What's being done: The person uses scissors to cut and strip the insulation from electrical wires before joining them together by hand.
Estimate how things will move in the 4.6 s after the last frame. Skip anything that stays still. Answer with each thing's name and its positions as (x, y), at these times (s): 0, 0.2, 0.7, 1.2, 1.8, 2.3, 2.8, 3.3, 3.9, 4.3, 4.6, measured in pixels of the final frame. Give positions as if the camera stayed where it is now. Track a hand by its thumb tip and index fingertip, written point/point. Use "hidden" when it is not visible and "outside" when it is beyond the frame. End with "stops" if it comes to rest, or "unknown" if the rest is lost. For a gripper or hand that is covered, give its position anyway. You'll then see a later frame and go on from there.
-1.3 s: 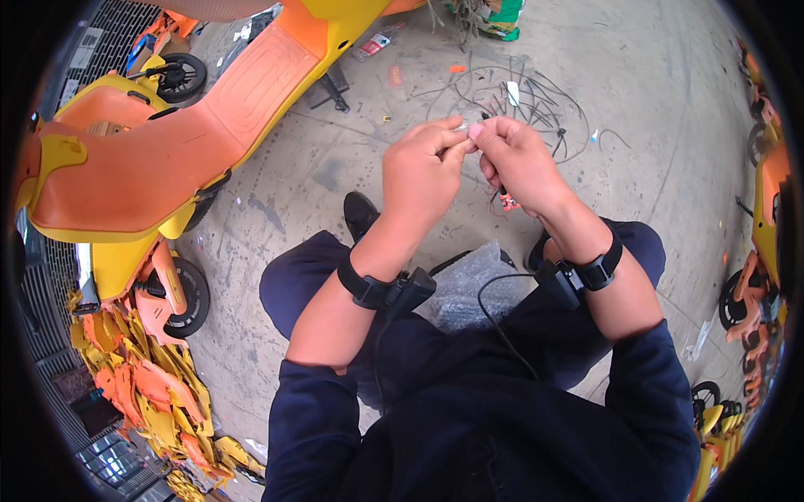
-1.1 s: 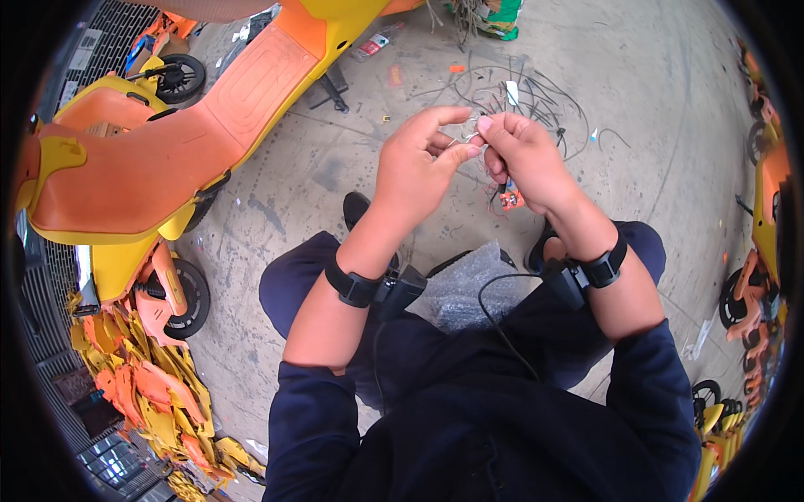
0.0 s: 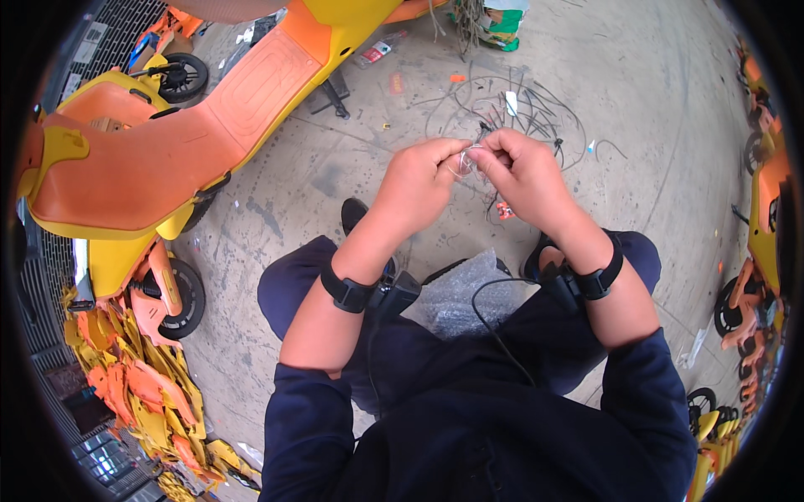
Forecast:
key ring bunch with orange charm: (480, 173) (482, 168) (467, 151) (477, 160) (477, 164) (502, 184) (498, 186) (491, 170) (492, 171) (484, 183) (485, 183)
left hand: (461, 162)/(465, 149) (465, 160)/(472, 139) (453, 144)/(459, 134) (457, 143)/(451, 119) (443, 135)/(460, 117) (474, 151)/(484, 132) (459, 155)/(476, 135) (458, 148)/(470, 129) (473, 164)/(470, 161) (462, 165)/(459, 160) (455, 147)/(452, 145)
right hand: (473, 156)/(480, 161) (475, 147)/(488, 148) (469, 164)/(470, 152) (469, 168)/(468, 135) (477, 150)/(472, 140) (485, 146)/(479, 152) (474, 147)/(468, 170) (483, 136)/(480, 152) (482, 139)/(478, 147) (471, 156)/(473, 145) (466, 162)/(466, 150)

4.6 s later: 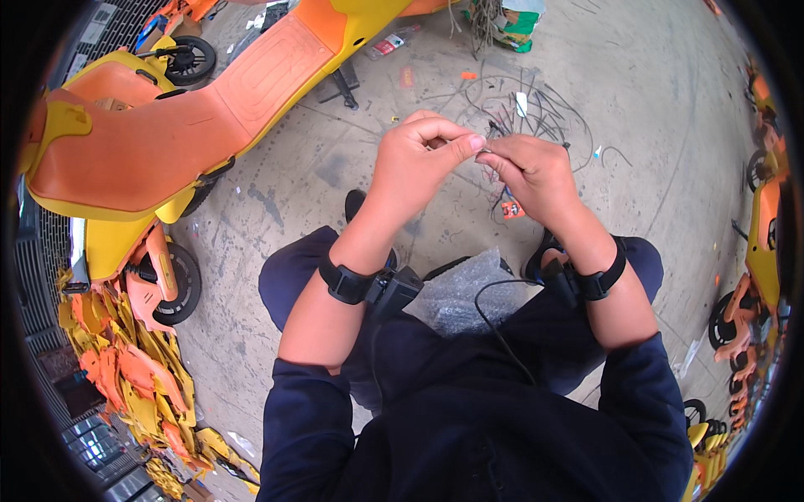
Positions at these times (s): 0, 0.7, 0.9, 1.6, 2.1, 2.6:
left hand: (473, 143)/(469, 140) (481, 146)/(482, 131) (491, 156)/(494, 136) (479, 148)/(477, 146) (463, 169)/(467, 169) (480, 159)/(474, 159)
right hand: (482, 159)/(484, 147) (486, 168)/(484, 168) (493, 151)/(488, 159) (506, 132)/(484, 161) (490, 148)/(481, 172) (489, 148)/(492, 165)

